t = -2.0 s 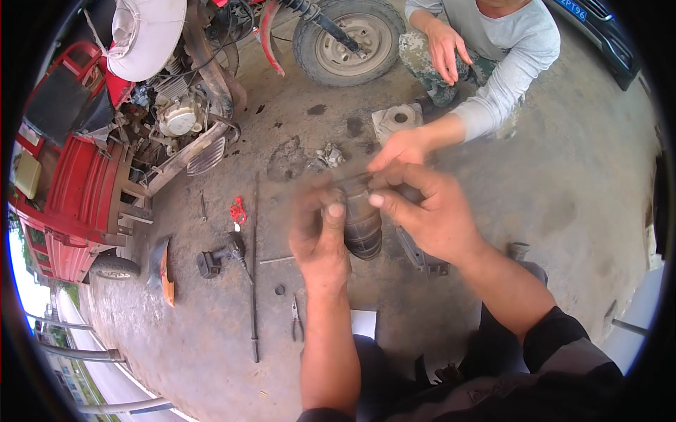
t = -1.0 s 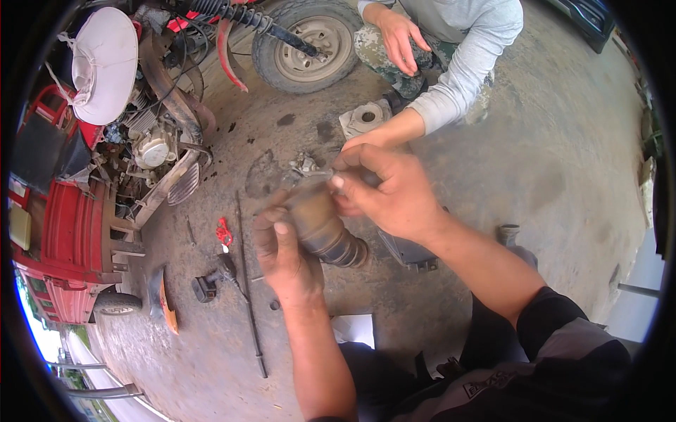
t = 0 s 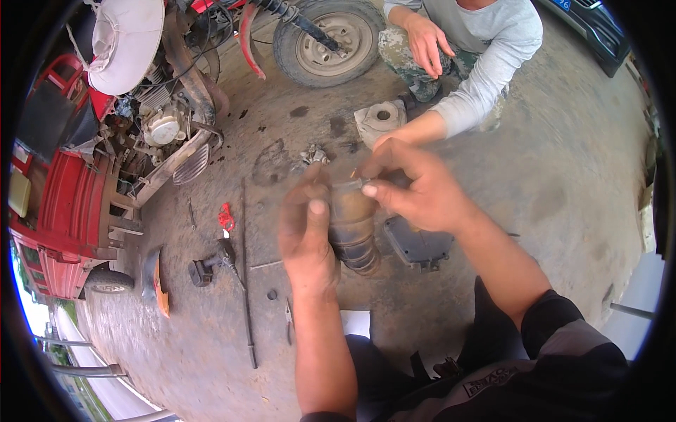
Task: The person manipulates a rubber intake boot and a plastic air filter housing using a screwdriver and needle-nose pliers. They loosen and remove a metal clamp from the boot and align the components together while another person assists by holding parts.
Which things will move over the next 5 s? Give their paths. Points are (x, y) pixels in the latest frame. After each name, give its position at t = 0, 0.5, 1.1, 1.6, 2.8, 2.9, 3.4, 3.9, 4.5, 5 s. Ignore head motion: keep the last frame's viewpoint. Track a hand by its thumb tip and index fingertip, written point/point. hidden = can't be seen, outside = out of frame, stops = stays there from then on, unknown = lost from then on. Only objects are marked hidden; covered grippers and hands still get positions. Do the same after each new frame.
ribbed brown rubber intake boot: (352, 225) (346, 223) (354, 224) (352, 216) (357, 227) (357, 227) (363, 227) (353, 225) (352, 225) (340, 206)
metal hose clamp: (349, 184) (347, 186) (355, 201) (353, 196) (349, 200) (350, 199) (356, 202) (354, 203) (332, 197) (336, 181)
yellow-handled screwdriver: hidden hidden hidden hidden hidden hidden hidden hidden (488, 180) (496, 162)
left hand: (319, 201)/(317, 190) (319, 202)/(311, 196) (276, 201)/(279, 191) (332, 206)/(323, 197) (325, 208)/(321, 200) (325, 209)/(323, 199) (342, 210)/(331, 198) (376, 220)/(333, 195) (332, 201)/(309, 187) (341, 190)/(306, 180)
right hand: (366, 192)/(369, 177) (369, 194)/(372, 178) (390, 210)/(396, 194) (377, 208)/(383, 192) (377, 214)/(383, 196) (378, 214)/(384, 196) (383, 217)/(389, 202) (378, 212)/(382, 199) (500, 84)/(487, 81) (543, 123)/(532, 124)

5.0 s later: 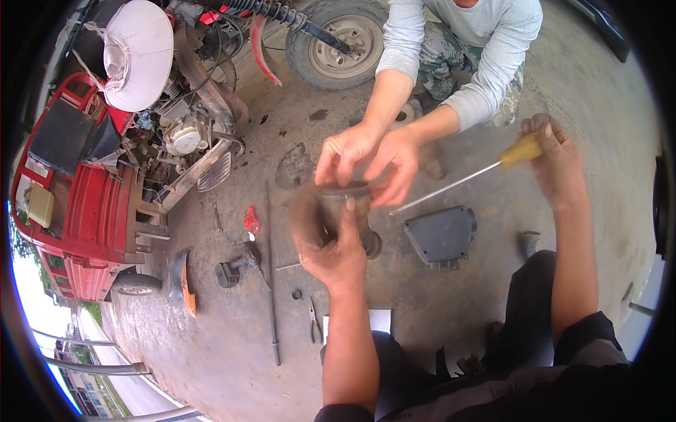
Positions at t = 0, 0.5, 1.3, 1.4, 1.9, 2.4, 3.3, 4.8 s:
ribbed brown rubber intake boot: (345, 216) (341, 225) (344, 224) (342, 222) (341, 217) (341, 212) (358, 224) (358, 230)
metal hose clamp: (341, 193) (330, 201) (337, 201) (336, 201) (341, 196) (341, 188) (353, 194) (350, 199)
yellow-handled screwdriver: (496, 165) (453, 192) (461, 193) (463, 192) (470, 192) (467, 171) (480, 170) (476, 178)
left hand: (346, 201)/(312, 193) (335, 208)/(304, 199) (344, 210)/(311, 201) (345, 210)/(313, 201) (354, 204)/(319, 194) (342, 203)/(314, 189) (332, 203)/(331, 193) (327, 207)/(327, 198)
right hand: (540, 121)/(530, 122) (504, 194)/(504, 169) (519, 199)/(515, 170) (516, 194)/(513, 168) (514, 191)/(509, 180) (511, 167)/(506, 152) (527, 163)/(523, 145) (532, 156)/(518, 159)

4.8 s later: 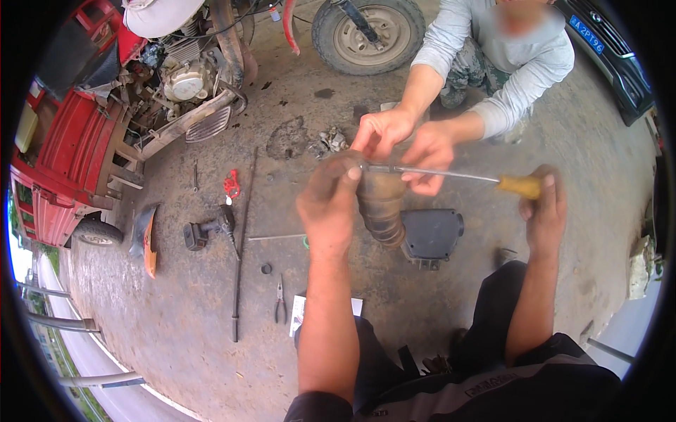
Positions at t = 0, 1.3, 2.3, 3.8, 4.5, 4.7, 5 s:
ribbed brown rubber intake boot: (381, 200) (384, 202) (384, 201) (355, 173) (350, 165) stops
metal hose clamp: (380, 168) (380, 163) (382, 165) (355, 150) (348, 145) stops
yellow-handled screwdriver: (495, 181) (500, 176) (503, 179) (471, 165) (460, 151) (456, 151) (453, 148)
left hand: (355, 170)/(356, 161) (358, 165)/(357, 155) (361, 167)/(360, 158) (369, 156)/(339, 152) (365, 155)/(325, 145) (387, 157)/(322, 147) (381, 164)/(320, 146)
right hand: (550, 175)/(535, 175) (554, 184)/(542, 167) (556, 181)/(546, 165) (518, 187)/(520, 160) (518, 168)/(516, 144) (514, 165)/(512, 146) (509, 164)/(509, 146)

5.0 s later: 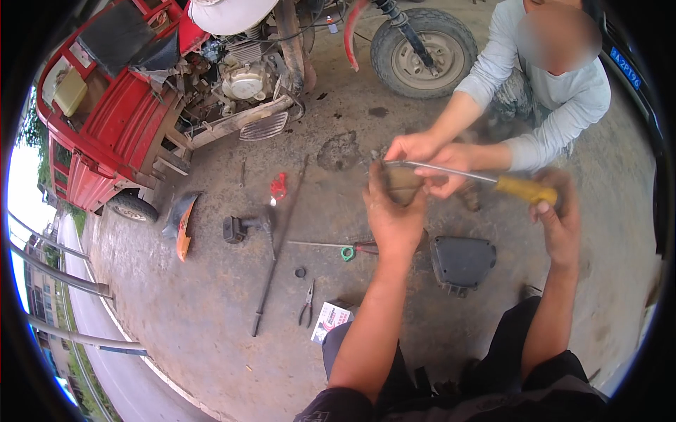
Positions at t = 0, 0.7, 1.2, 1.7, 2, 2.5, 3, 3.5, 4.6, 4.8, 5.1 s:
ribbed brown rubber intake boot: (402, 185) (397, 190) (399, 189) (401, 189) (399, 189) (399, 189) (402, 190) (403, 190) (412, 188) (409, 188) (436, 201)
metal hose clamp: (397, 164) (392, 164) (394, 164) (396, 164) (394, 164) (394, 164) (398, 166) (398, 164) (410, 164) (405, 165) (433, 175)
yellow-handled screwdriver: (494, 181) (498, 189) (501, 191) (503, 191) (501, 190) (503, 190) (507, 188) (506, 187) (506, 187) (502, 186) (539, 196)
left hand: (428, 189)/(374, 165) (415, 193)/(372, 157) (414, 194)/(376, 157) (414, 195)/(377, 157) (413, 195)/(376, 157) (414, 194)/(375, 157) (416, 197)/(381, 156) (417, 195)/(379, 156) (427, 196)/(378, 156) (424, 196)/(375, 155) (452, 210)/(410, 165)
right hand: (542, 200)/(544, 183) (543, 198)/(542, 184) (550, 196)/(545, 183) (552, 194)/(545, 184) (553, 194)/(545, 185) (551, 198)/(549, 182) (556, 192)/(551, 181) (557, 191)/(550, 179) (545, 191)/(539, 180) (544, 192)/(537, 176) (564, 200)/(544, 181)

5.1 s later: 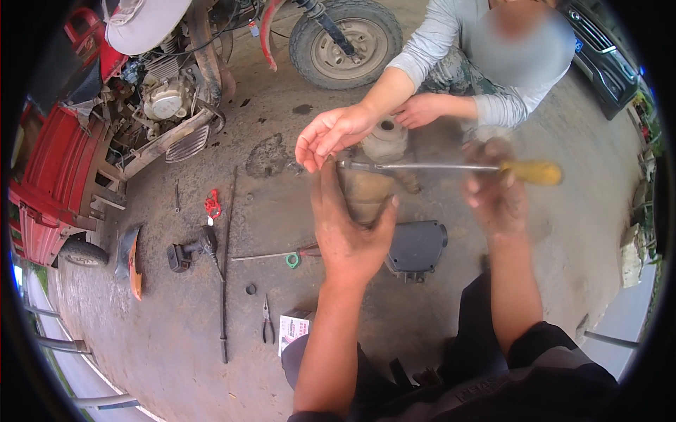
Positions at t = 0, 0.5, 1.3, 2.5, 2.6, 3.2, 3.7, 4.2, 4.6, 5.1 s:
ribbed brown rubber intake boot: (370, 193) (402, 200) (388, 202) (396, 209) (398, 209) (394, 208) (381, 228) (406, 264) (450, 246) (461, 231)
metal hose clamp: (361, 166) (397, 175) (385, 174) (393, 187) (396, 187) (394, 183) (379, 183) (395, 226) (432, 230) (447, 235)
yellow-handled screwdriver: (488, 169) (515, 218) (528, 215) (500, 235) (502, 233) (520, 222) (530, 183) (483, 249) (455, 282) (455, 282)
left hand: (390, 200)/(334, 158) (410, 214)/(369, 167) (405, 214)/(356, 165) (414, 214)/(365, 175) (412, 215)/(367, 176) (411, 210)/(367, 165) (373, 192)/(349, 165) (387, 226)/(383, 224) (441, 236)/(434, 238) (427, 235)/(419, 220)
right hand: (518, 170)/(491, 152) (518, 198)/(485, 221) (542, 181)/(501, 213) (480, 189)/(465, 228) (476, 189)/(469, 231) (495, 185)/(493, 194) (503, 170)/(500, 159) (470, 243)/(475, 246) (476, 270)/(467, 254) (476, 225)/(469, 224)

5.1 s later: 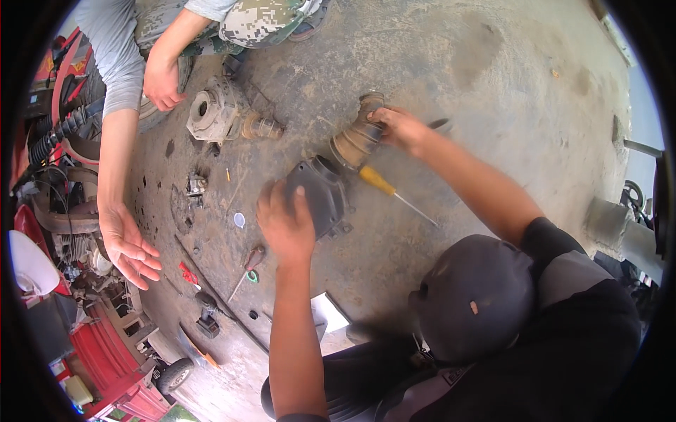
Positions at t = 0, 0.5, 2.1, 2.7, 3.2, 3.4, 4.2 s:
ribbed brown rubber intake boot: (358, 135) (347, 150) (364, 176) (358, 182) (358, 178) (359, 183) (341, 177)
metal hose clamp: (343, 156) (336, 170) (354, 183) (349, 186) (351, 183) (350, 188) (331, 183)
black plastic air filter housing: (314, 197) (314, 206) (310, 215) (305, 218) (307, 215) (305, 218) (299, 217)
left hand: (303, 192)/(283, 182) (314, 191)/(291, 172) (337, 246)/(311, 192) (332, 247)/(311, 195) (336, 246)/(315, 189) (336, 249)/(314, 191) (328, 205)/(288, 179)
right hand: (369, 115)/(365, 117) (351, 126)/(345, 127) (378, 183)/(340, 163) (368, 201)/(341, 167) (363, 205)/(347, 173) (361, 206)/(344, 171) (350, 195)/(321, 164)

